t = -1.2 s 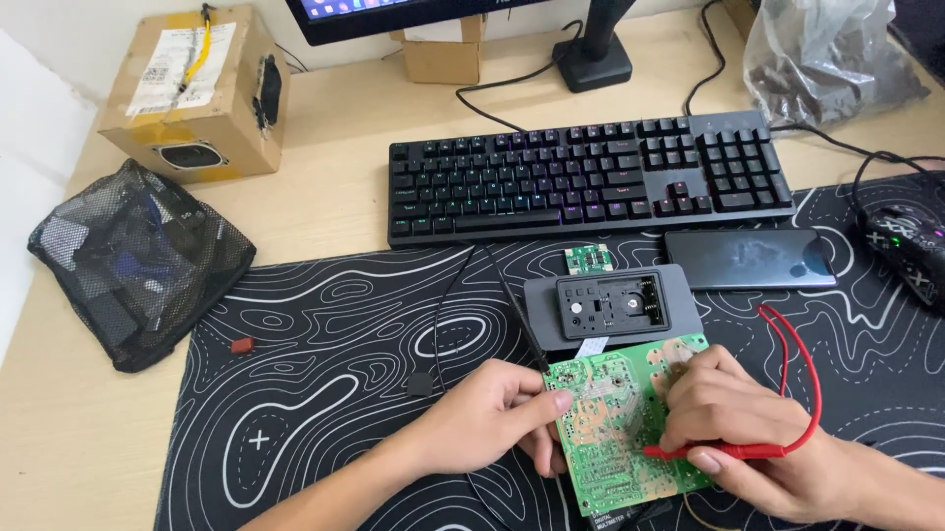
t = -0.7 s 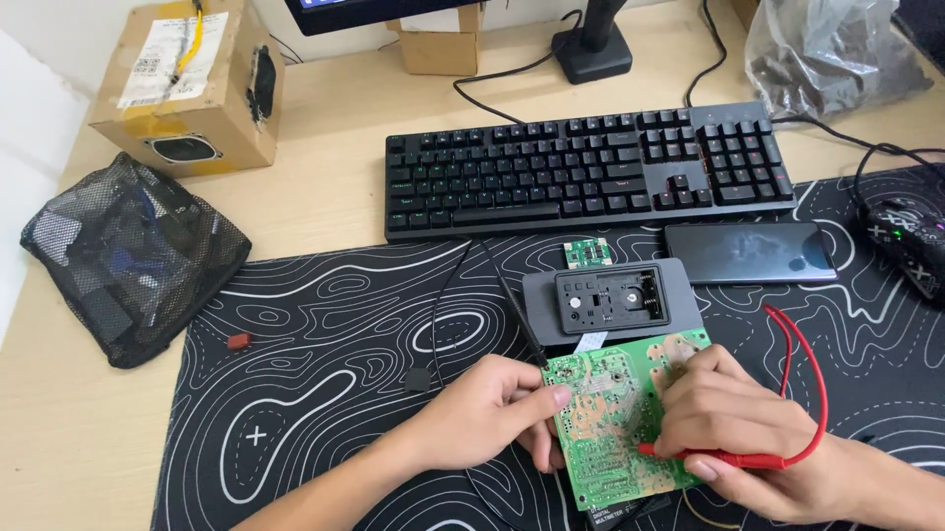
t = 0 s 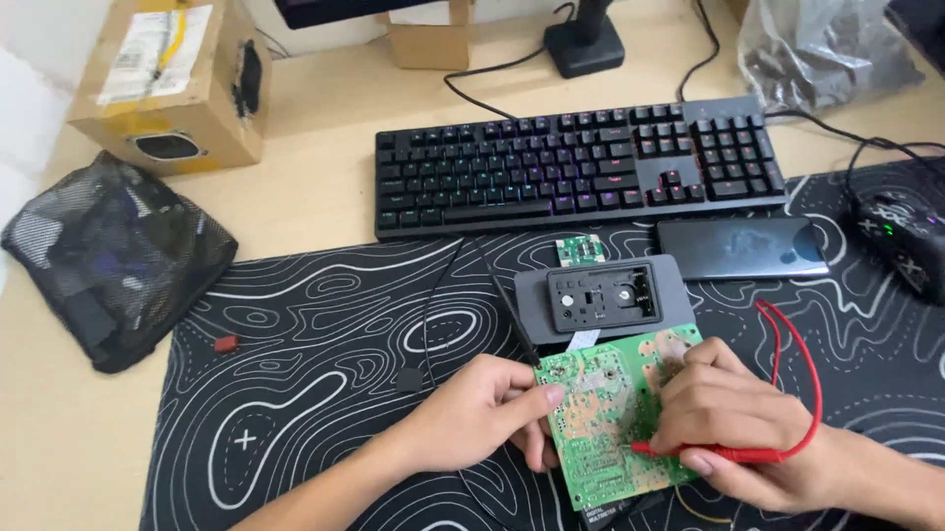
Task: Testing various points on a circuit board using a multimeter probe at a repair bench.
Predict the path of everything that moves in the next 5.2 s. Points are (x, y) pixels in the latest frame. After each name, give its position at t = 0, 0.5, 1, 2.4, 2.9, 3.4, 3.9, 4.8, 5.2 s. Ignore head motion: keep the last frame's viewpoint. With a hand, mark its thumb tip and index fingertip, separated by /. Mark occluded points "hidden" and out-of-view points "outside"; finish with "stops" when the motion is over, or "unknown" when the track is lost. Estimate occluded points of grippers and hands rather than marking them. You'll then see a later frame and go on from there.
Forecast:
red multimeter probe: (706, 453) (719, 447) (686, 447) (725, 463) (686, 439) (680, 440) (696, 441) (713, 436) (701, 439)
right hand: (687, 454)/(654, 452) (704, 452)/(671, 444) (673, 461)/(642, 433) (703, 468)/(671, 460) (669, 454)/(633, 427) (658, 451)/(629, 438) (671, 448)/(644, 441) (689, 439)/(662, 441) (675, 445)/(648, 441)

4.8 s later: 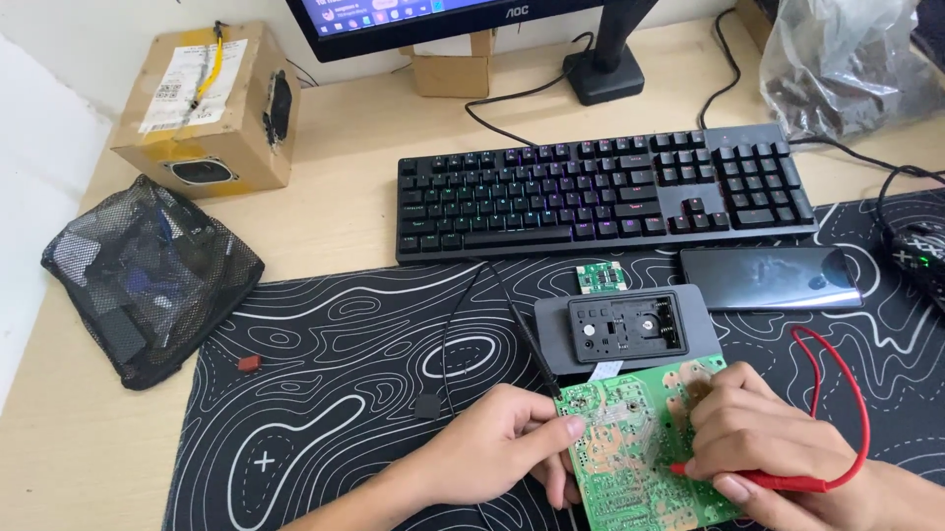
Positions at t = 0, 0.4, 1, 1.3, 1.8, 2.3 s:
red multimeter probe: (746, 478) (733, 480) (729, 488) stops
right hand: (720, 480)/(691, 481) (706, 486)/(676, 480) (702, 497)/(672, 487) stops

